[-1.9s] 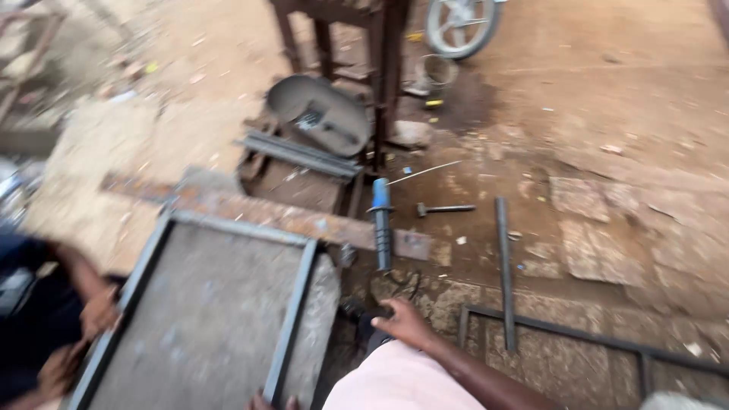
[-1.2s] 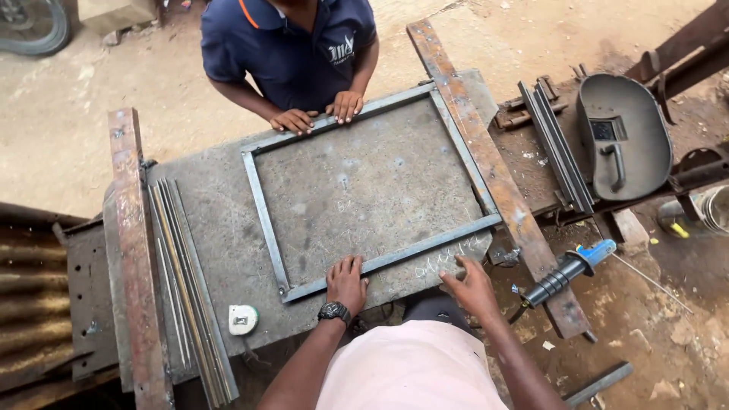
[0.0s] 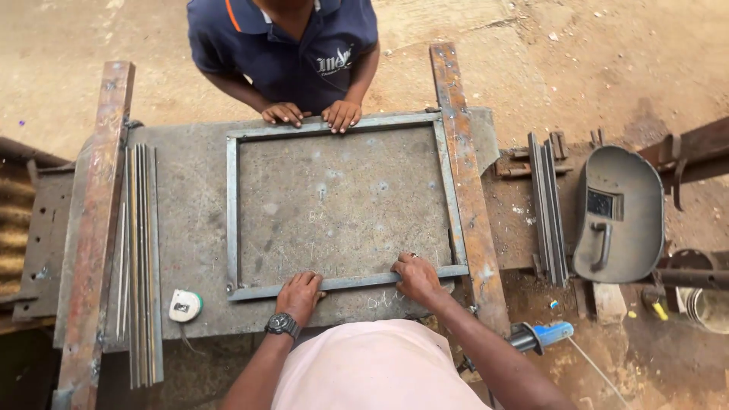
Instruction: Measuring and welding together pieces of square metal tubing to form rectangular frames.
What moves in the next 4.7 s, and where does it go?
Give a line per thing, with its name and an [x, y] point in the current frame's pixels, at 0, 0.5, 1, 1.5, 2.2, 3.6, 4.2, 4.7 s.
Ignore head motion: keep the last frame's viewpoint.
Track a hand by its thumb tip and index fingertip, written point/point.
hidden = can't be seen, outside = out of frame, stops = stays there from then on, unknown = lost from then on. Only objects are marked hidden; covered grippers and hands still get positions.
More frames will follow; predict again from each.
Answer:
long grey square steel tube: [155, 264] [155, 264] [155, 264] [153, 254] [160, 234] [298, 179] [334, 132] [342, 123]
left hand: [324, 292]/[320, 276] [316, 288]/[312, 279] [146, 263]/[138, 263] [161, 264]/[154, 263] [162, 267]/[154, 268] [308, 190]/[300, 175] [344, 143]/[339, 130] [343, 141]/[340, 127]
right hand: [401, 283]/[395, 271] [399, 284]/[398, 265] [409, 310]/[426, 284] [379, 339]/[406, 313] [381, 305]/[401, 276] [401, 313]/[427, 289] [422, 280]/[446, 258] [389, 143]/[390, 117]

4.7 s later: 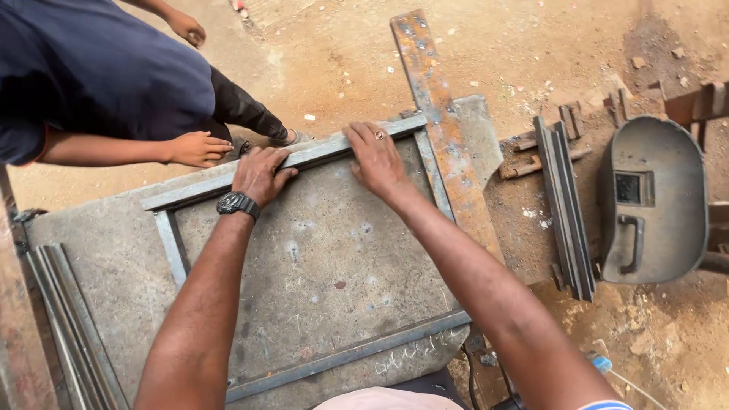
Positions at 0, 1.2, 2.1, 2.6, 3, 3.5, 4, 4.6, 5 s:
long grey square steel tube: [287, 159] [315, 158] [287, 162] [295, 158] [281, 167] [292, 156] [309, 149] [291, 158] [287, 160]
short rust-streaked square steel tube: hidden hidden hidden hidden hidden [557, 208] [541, 208] [451, 190] [439, 193]
left hand: [296, 171]/[288, 150] [256, 173]/[264, 157] [242, 183]/[252, 159] [284, 168]/[288, 148] [312, 161]/[319, 147] [313, 161]/[319, 142] [306, 165]/[312, 141] [317, 153]/[324, 140] [317, 155]/[324, 139]
right hand: [356, 163]/[350, 129] [370, 154]/[363, 136] [369, 147]/[354, 133] [364, 140]/[350, 129] [357, 147]/[350, 123] [556, 234]/[560, 232] [558, 229]/[555, 236] [455, 250]/[471, 228] [443, 250]/[461, 226]

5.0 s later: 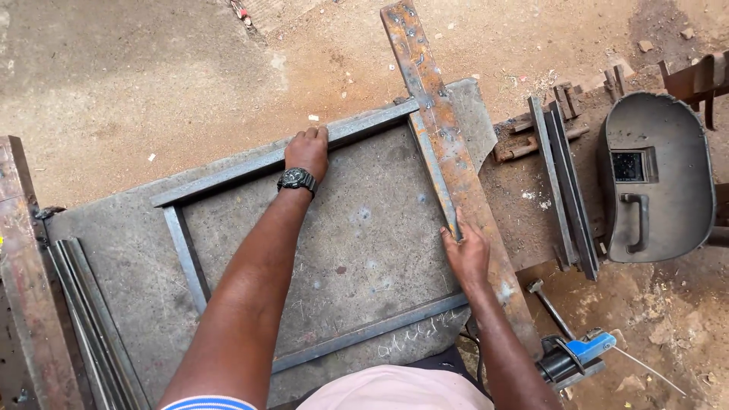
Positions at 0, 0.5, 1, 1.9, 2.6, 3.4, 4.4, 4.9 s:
left hand: [315, 145]/[322, 130] [317, 143]/[322, 129] [316, 144]/[322, 130] [315, 146]/[323, 128] [315, 147]/[323, 128] [320, 145]/[324, 128] [345, 147]/[334, 126] [330, 138]/[337, 130]

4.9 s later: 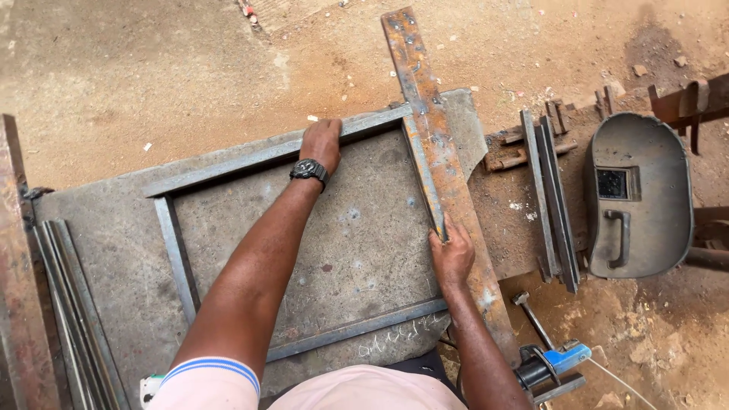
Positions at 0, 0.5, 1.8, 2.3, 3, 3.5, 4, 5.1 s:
long grey square steel tube: [280, 150] [300, 146] [297, 153] [280, 155] stops
short rust-streaked square steel tube: [425, 178] [430, 178] [437, 188] [429, 183] [429, 183] [431, 182] [429, 182] [429, 189]
left hand: [329, 137]/[337, 130] [347, 131]/[352, 126] [349, 135]/[352, 135] [332, 145]/[344, 131] [363, 150]/[356, 124] [424, 153]/[375, 116] stops
right hand: [432, 235]/[449, 214] [435, 237]/[451, 220] [439, 242]/[455, 224] [435, 240]/[450, 220] [434, 239]/[448, 219] [435, 239]/[450, 219] [434, 240]/[450, 218] [524, 364]/[582, 398]

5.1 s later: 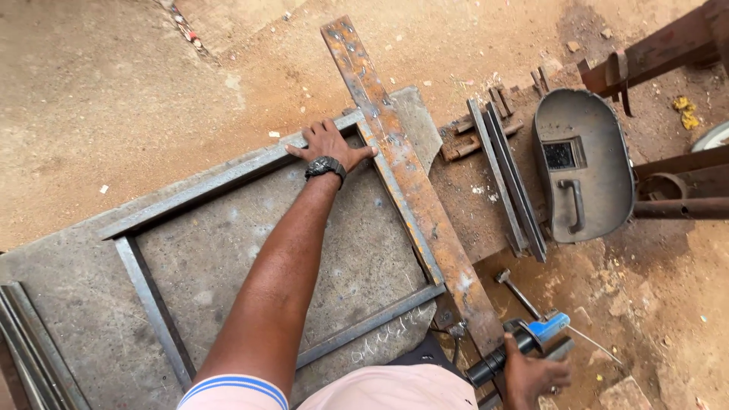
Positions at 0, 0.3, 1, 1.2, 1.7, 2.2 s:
blue and black electrode holder: [518, 344] [521, 337] [531, 315] [564, 342] [509, 264] [462, 208]
long grey square steel tube: [236, 174] [231, 175] [229, 178] [231, 175] [225, 178] [291, 142]
short rust-streaked square steel tube: [390, 184] [386, 179] [385, 180] [387, 179] [383, 180] [370, 172]
left hand: [374, 152]/[325, 123] [372, 152]/[322, 123] [372, 156]/[323, 127] [373, 155]/[325, 125] [368, 153]/[320, 126] [361, 156]/[308, 130]
right hand: [506, 336]/[562, 357] [500, 341]/[513, 345] [514, 326]/[528, 329] [544, 341]/[560, 331] [534, 264]/[528, 248] [398, 235]/[453, 192]

